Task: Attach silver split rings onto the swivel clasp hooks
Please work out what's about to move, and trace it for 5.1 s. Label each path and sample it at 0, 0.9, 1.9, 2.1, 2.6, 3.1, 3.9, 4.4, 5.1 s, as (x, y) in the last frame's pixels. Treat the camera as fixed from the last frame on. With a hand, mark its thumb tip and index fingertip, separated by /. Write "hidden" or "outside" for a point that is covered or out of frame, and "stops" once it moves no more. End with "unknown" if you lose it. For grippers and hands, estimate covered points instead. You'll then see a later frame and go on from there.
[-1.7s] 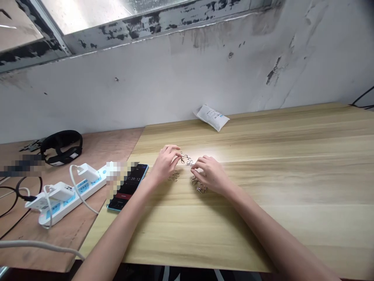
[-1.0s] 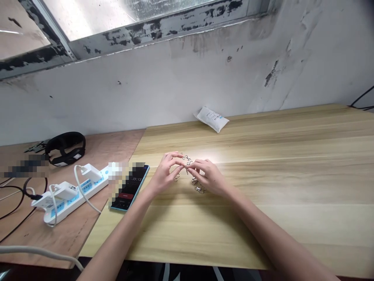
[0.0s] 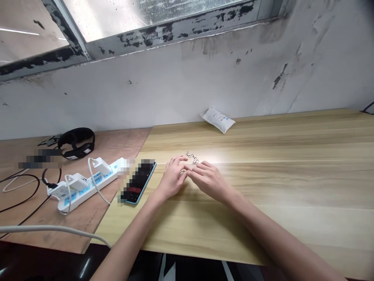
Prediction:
silver swivel clasp with ring: hidden (189, 155) (195, 160) (195, 162) (195, 165) (198, 174) (201, 162) hidden hidden
silver swivel clasp with ring: hidden hidden hidden hidden hidden hidden hidden (191, 154) (197, 162)
left hand: (188, 170)/(190, 172) (189, 152)/(189, 154) (195, 163)/(193, 166) (193, 161)/(192, 164) (193, 163)/(194, 165) (198, 174)/(195, 177) (185, 170)/(184, 172) (190, 156)/(192, 154) (196, 162)/(198, 163)
right hand: (192, 173)/(189, 178) (199, 170)/(198, 174) (196, 162)/(195, 162) (197, 163)/(196, 164) (196, 166)/(195, 171) (199, 175)/(200, 179) (203, 163)/(201, 166) (200, 173)/(201, 177) (198, 164)/(196, 168)

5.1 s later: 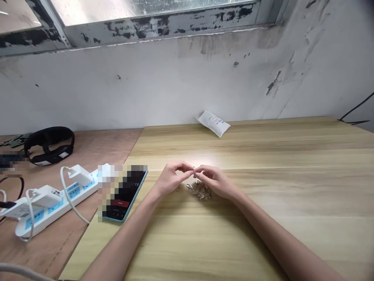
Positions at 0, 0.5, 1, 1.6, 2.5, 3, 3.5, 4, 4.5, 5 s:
left hand: (193, 171)/(195, 172) (193, 176)/(195, 178) (194, 168)/(194, 174) (193, 173)/(195, 173) (189, 174)/(191, 177) (179, 174)/(180, 176) (181, 171)/(185, 166) (189, 172)/(189, 170) stops
right hand: (195, 174)/(192, 177) (195, 172)/(195, 177) (195, 171)/(196, 177) (196, 170)/(197, 176) (197, 174)/(192, 177) (200, 182)/(190, 178) (200, 172)/(195, 169) (197, 171)/(195, 170) (194, 172)/(191, 176) (194, 172)/(194, 178)

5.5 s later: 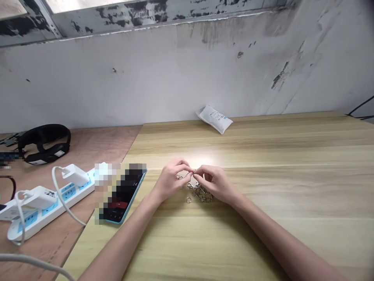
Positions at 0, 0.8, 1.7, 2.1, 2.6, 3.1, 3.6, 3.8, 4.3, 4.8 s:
left hand: (191, 173)/(195, 175) (179, 174)/(180, 177) (181, 178)/(183, 172) (188, 176)/(189, 174) (193, 175)/(194, 176) (193, 175)/(194, 176) (192, 173)/(190, 175) (193, 175)/(192, 177) stops
right hand: (194, 175)/(194, 180) (198, 173)/(194, 174) (199, 174)/(197, 172) (200, 170)/(199, 173) (194, 171)/(190, 174) (195, 170)/(194, 169) (194, 175)/(190, 171) (194, 175)/(189, 177) stops

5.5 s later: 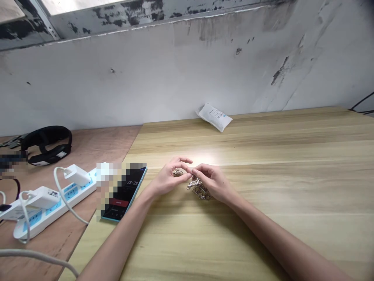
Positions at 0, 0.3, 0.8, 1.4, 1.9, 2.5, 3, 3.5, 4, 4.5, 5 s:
silver swivel clasp with ring: (192, 173) (192, 173) (191, 174) (187, 173) (190, 174) (183, 166) (194, 173) (193, 171) (191, 172) (192, 170) (192, 174)
left hand: (192, 175)/(192, 177) (192, 175)/(190, 178) (190, 175)/(190, 177) (185, 172)/(186, 174) (189, 173)/(189, 173) (179, 164)/(180, 166) (189, 174)/(191, 175) (189, 176)/(191, 177) (188, 173)/(190, 174) (188, 172)/(190, 173) (184, 168)/(185, 169)
right hand: (192, 169)/(189, 176) (192, 171)/(189, 177) (193, 172)/(191, 175) (192, 178)/(189, 183) (190, 176)/(188, 181) (202, 168)/(198, 170) (197, 174)/(192, 176) (198, 173)/(191, 172) (193, 175)/(189, 171) (196, 172)/(192, 171) (194, 176)/(193, 181)

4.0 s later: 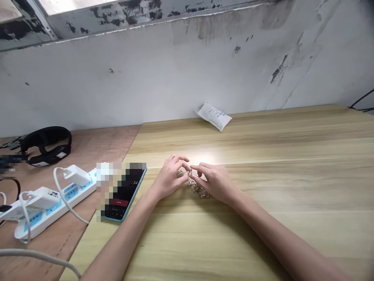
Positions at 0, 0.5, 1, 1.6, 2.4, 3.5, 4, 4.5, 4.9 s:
pile of silver swivel clasps: (200, 189) (200, 189) (200, 189) (200, 189) (193, 206) hidden (196, 165) stops
pile of silver split rings: (181, 173) (181, 173) (181, 173) (181, 173) (167, 202) hidden (175, 165) (168, 163) (168, 163)
left hand: (188, 172)/(189, 173) (188, 171)/(189, 173) (183, 168)/(184, 169) (180, 171)/(181, 167) (184, 195)/(173, 173) (189, 160)/(187, 151) (183, 167)/(184, 157) (183, 166)/(186, 167) (186, 166)/(189, 166)
right hand: (193, 174)/(188, 170) (196, 171)/(191, 170) (194, 175)/(192, 180) (197, 167)/(195, 169) (186, 209)/(190, 179) (198, 156)/(196, 150) (200, 167)/(198, 162) (203, 161)/(202, 164) (196, 172)/(194, 169)

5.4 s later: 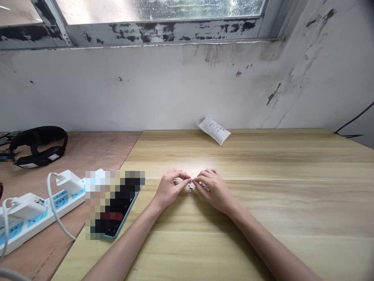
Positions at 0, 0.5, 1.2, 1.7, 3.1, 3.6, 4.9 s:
left hand: (191, 180)/(191, 180) (190, 178)/(190, 178) (192, 182)/(194, 181) (190, 181)/(196, 180) (183, 181)/(191, 182) (180, 179)/(185, 180) (187, 185)/(189, 186)
right hand: (194, 181)/(192, 184) (195, 180)/(194, 185) (193, 180)/(189, 181) (192, 179)/(188, 184) (189, 187)/(189, 187) (197, 182)/(198, 188) (192, 186)/(189, 183)

